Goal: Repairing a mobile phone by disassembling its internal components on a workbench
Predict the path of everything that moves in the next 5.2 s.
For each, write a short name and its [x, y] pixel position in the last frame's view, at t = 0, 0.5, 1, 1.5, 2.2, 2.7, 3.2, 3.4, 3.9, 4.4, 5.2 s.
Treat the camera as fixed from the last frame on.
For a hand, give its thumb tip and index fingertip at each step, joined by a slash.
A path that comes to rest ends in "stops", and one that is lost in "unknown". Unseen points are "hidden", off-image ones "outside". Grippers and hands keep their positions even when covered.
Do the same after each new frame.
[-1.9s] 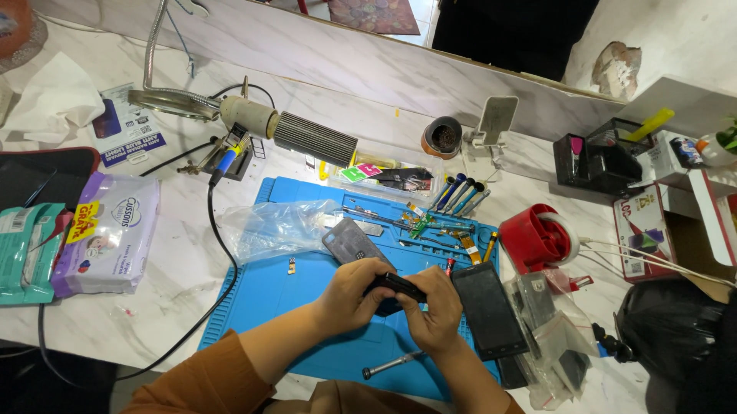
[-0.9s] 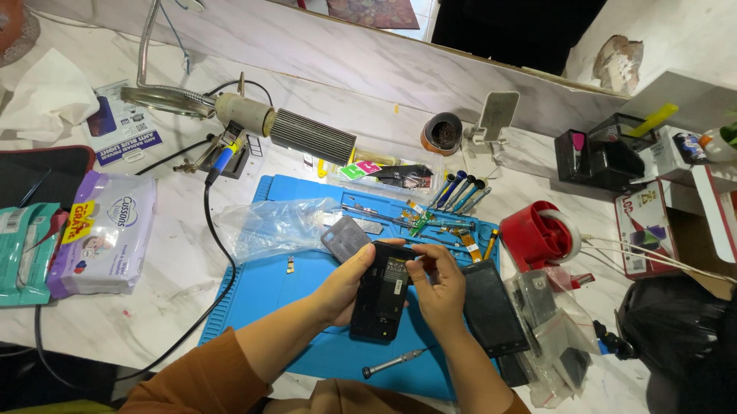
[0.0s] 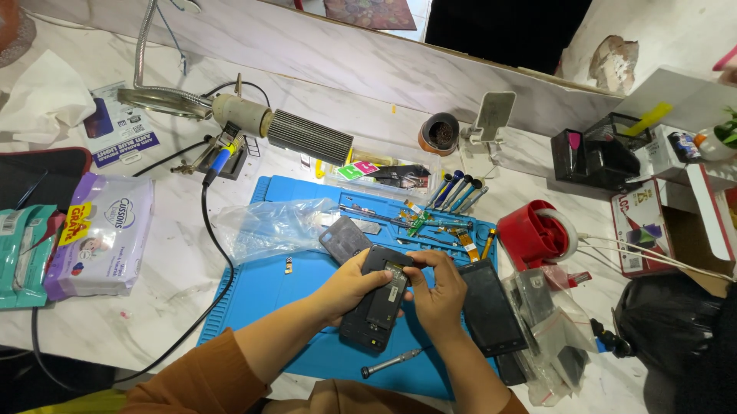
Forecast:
black opened smartphone: [375, 299] [373, 299] [376, 299] [382, 280] [383, 294] [385, 307] [383, 300] [383, 295] [384, 291] [389, 297] [380, 300]
left hand: [402, 274]/[407, 262] [405, 280]/[404, 271] [406, 280]/[401, 271] [393, 285]/[394, 267] [394, 302]/[398, 276] [388, 300]/[389, 287] [389, 301]/[391, 280] [389, 298]/[394, 275] [393, 295]/[399, 274] [390, 300]/[403, 281] [389, 274]/[394, 259]
right hand: [409, 262]/[412, 258] [406, 265]/[411, 260] [407, 263]/[413, 261] [401, 279]/[400, 270] [411, 304]/[401, 302] [407, 312]/[398, 324] [406, 308]/[398, 312] [403, 307]/[399, 305] [402, 300]/[398, 296] [413, 292]/[404, 295] [403, 270]/[405, 257]

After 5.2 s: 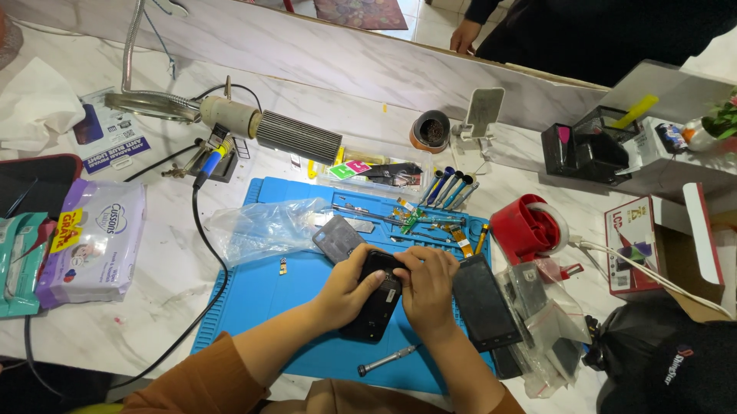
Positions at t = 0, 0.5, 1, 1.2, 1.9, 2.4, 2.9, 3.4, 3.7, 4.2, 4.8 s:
flat black phone battery: [387, 296] [384, 296] [384, 296] [385, 297] [386, 297] [381, 297] [383, 294] [385, 294] [381, 284] [378, 280] [384, 285]
left hand: [382, 272]/[386, 256] [380, 267]/[381, 259] [381, 267]/[383, 262] [381, 266]/[381, 266] [381, 267]/[381, 267] [383, 268]/[377, 266] [386, 268]/[386, 260] [383, 269]/[379, 261] [376, 251]/[379, 251] [371, 244]/[374, 248] [387, 260]/[378, 257]

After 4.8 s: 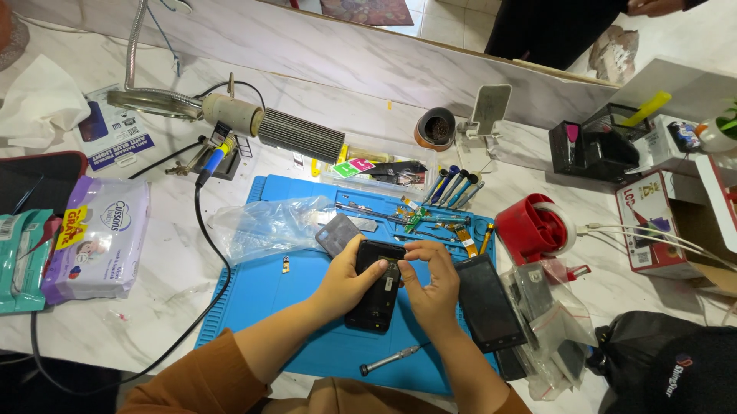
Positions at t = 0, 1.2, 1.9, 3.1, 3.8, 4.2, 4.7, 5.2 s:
flat black phone battery: [386, 285] [386, 289] [385, 292] [375, 277] [384, 283] [388, 275] [403, 272] [384, 283]
left hand: [389, 260]/[380, 257] [386, 271]/[385, 246] [380, 260]/[386, 258] [364, 246]/[370, 239] [380, 262]/[386, 255] [370, 256]/[376, 249] [375, 243]/[377, 227] [383, 254]/[388, 242]
right hand: [403, 259]/[405, 259] [393, 266]/[398, 271] [390, 268]/[398, 275] [385, 278]/[385, 253] [384, 279]/[390, 267] [386, 275]/[398, 283] [409, 265]/[428, 248] [383, 278]/[382, 265]

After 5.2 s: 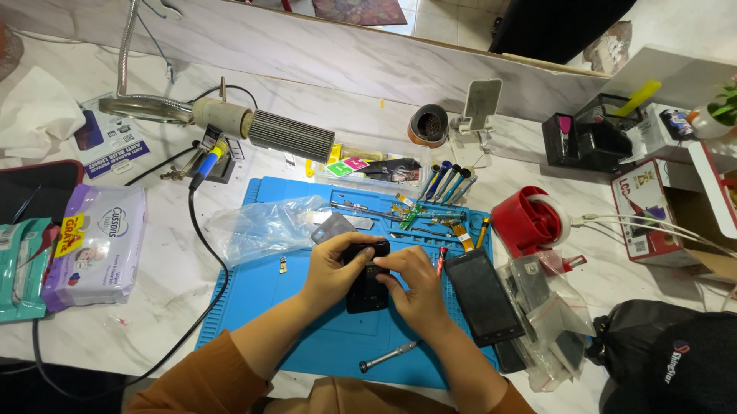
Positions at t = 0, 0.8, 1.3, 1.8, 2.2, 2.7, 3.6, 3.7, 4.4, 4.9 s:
left hand: [377, 248]/[381, 237] [377, 252]/[381, 240] [377, 268]/[379, 248] [380, 276]/[388, 262] [381, 272]/[386, 260] [384, 274]/[382, 268] [384, 278]/[381, 270] [381, 273]/[384, 270] [375, 273]/[388, 264] [374, 275]/[385, 268]
right hand: [378, 273]/[375, 259] [377, 269]/[382, 256] [386, 272]/[384, 272] [390, 278]/[391, 285] [386, 275]/[387, 283] [392, 275]/[387, 260] [392, 276]/[388, 265] [393, 278]/[389, 267] stops

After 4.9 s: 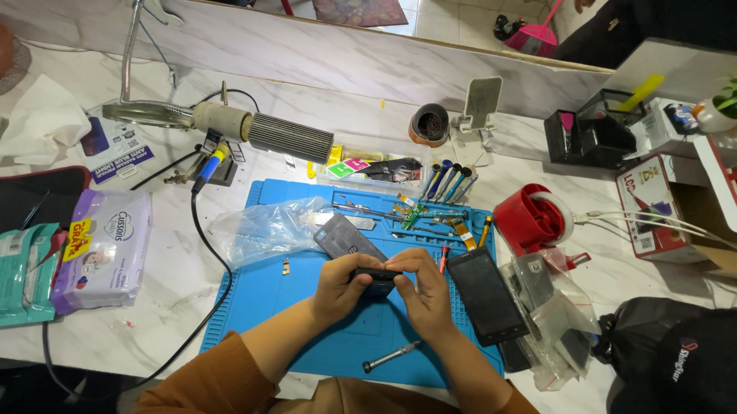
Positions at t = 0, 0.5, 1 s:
left hand: [373, 272]/[384, 265] [389, 292]/[386, 274] [360, 249]/[376, 240]

